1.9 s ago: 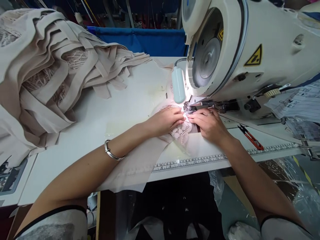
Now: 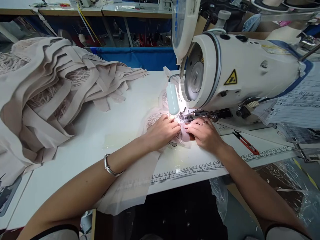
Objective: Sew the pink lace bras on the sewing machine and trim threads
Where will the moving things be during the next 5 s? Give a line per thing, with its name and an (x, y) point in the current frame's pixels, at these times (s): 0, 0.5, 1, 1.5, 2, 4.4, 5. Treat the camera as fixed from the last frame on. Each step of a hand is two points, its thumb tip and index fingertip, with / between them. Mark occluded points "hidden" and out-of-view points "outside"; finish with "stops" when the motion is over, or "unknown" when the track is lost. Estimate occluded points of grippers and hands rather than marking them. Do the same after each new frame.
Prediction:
pink lace bra: (161, 125) (159, 124) (157, 123) (154, 120) (151, 113) (155, 113) (155, 113)
pink lace bra: hidden hidden hidden hidden hidden (142, 222) (166, 164)
left hand: (175, 128)/(177, 133) (179, 129)/(178, 133) (180, 135)/(184, 133) (176, 130)/(182, 127) (167, 124)/(178, 123) unknown
right hand: (191, 128)/(184, 132) (188, 130)/(186, 134) (192, 129)/(185, 133) (195, 127)/(187, 131) (195, 126)/(188, 132) outside (177, 160)/(180, 168)

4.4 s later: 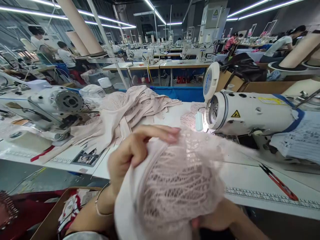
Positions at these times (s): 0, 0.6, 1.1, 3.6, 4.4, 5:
pink lace bra: (173, 183) (188, 166) (195, 176) (197, 169) (207, 175) (207, 174)
right hand: (186, 213)/(177, 209) (197, 164)/(199, 176) (193, 164)/(197, 178) (207, 175)/(209, 186) (207, 148)/(212, 153) (208, 145)/(207, 148)

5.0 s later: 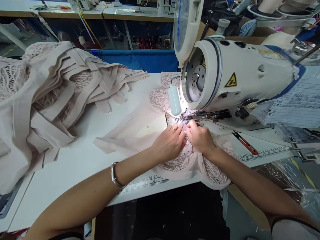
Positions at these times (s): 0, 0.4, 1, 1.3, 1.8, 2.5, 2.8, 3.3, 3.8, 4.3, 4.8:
pink lace bra: (190, 157) (190, 157) (191, 158) (192, 159) (188, 152) (188, 148) (187, 144) (186, 142) (186, 140) (188, 139) (187, 136)
left hand: (185, 140)/(183, 132) (186, 140)/(183, 129) (185, 139)/(182, 125) (182, 142)/(187, 136) (178, 136)/(181, 133) (186, 140)/(185, 140) (184, 139)/(181, 138) (184, 141)/(184, 133) (184, 137)/(182, 132) (184, 139)/(183, 133) (184, 136)/(182, 132)
right hand: (187, 126)/(186, 128) (186, 129)/(183, 128) (187, 128)/(184, 129) (188, 129)/(184, 128) (187, 125)/(184, 129) (195, 135)/(187, 127) (191, 131)/(183, 124) (193, 131)/(184, 129) (193, 133)/(194, 130) (201, 136)/(185, 129) (198, 130)/(189, 124)

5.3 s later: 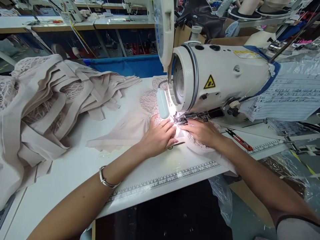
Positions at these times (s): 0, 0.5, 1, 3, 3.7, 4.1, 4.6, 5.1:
pink lace bra: (148, 105) (153, 98) hidden (159, 210) outside outside outside outside
red thread snips: (240, 140) (233, 132) (251, 144) (187, 206) (213, 225) (210, 214) stops
left hand: (176, 136)/(175, 131) (154, 105)/(153, 106) unknown
right hand: (189, 129)/(179, 128) (228, 129)/(224, 129) (252, 143)/(242, 142) (179, 215)/(186, 219) outside/(211, 239) outside/(210, 222) outside/(211, 224) (203, 238)/(211, 224)

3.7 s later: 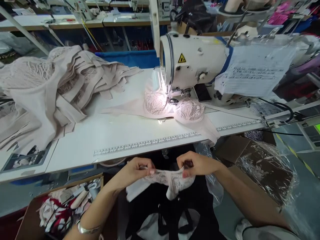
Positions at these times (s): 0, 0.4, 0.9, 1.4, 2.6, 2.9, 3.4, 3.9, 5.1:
pink lace bra: (162, 181) (162, 193) (161, 193) (161, 192) (165, 188) (168, 186) (169, 186) (177, 167) (169, 166)
red thread snips: (186, 164) (184, 158) (184, 159) (185, 159) (183, 159) (184, 159) (188, 171) (194, 180) (195, 161)
left hand: (158, 169)/(148, 176) (151, 165)/(143, 173) (149, 168)/(142, 176) (148, 168)/(141, 176) (178, 189)/(170, 185) (173, 187)/(169, 187) (161, 163)/(163, 162) (180, 173)/(179, 170) (155, 163)/(155, 164)
right hand: (179, 178)/(184, 174) (177, 167)/(186, 165) (177, 167)/(187, 166) (177, 168)/(187, 167) (177, 171)/(185, 168) (177, 169)/(186, 167) (178, 183)/(183, 185) (181, 174)/(179, 179) (186, 159)/(186, 160)

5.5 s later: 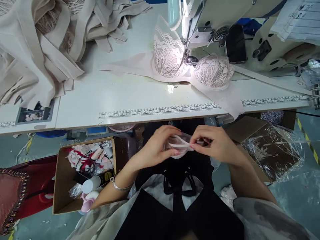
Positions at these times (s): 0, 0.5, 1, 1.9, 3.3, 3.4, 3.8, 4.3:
pink lace bra: (179, 145) (181, 139) (180, 139) (181, 136) (178, 141) (176, 142) (224, 167) (150, 146)
red thread snips: (205, 141) (206, 138) (207, 135) (205, 138) (197, 140) (196, 140) (253, 173) (197, 136)
left hand: (181, 147)/(180, 139) (184, 140)/(179, 146) (181, 138)/(175, 144) (189, 142)/(187, 138) (188, 134)/(187, 137) (187, 132)/(186, 135) (184, 137)/(196, 127) (140, 144)/(132, 151)
right hand: (191, 144)/(193, 147) (191, 140)/(197, 137) (195, 135)/(197, 138) (190, 139)/(197, 133) (200, 128)/(195, 129) (187, 142)/(187, 140) (239, 193)/(228, 179) (189, 137)/(190, 140)

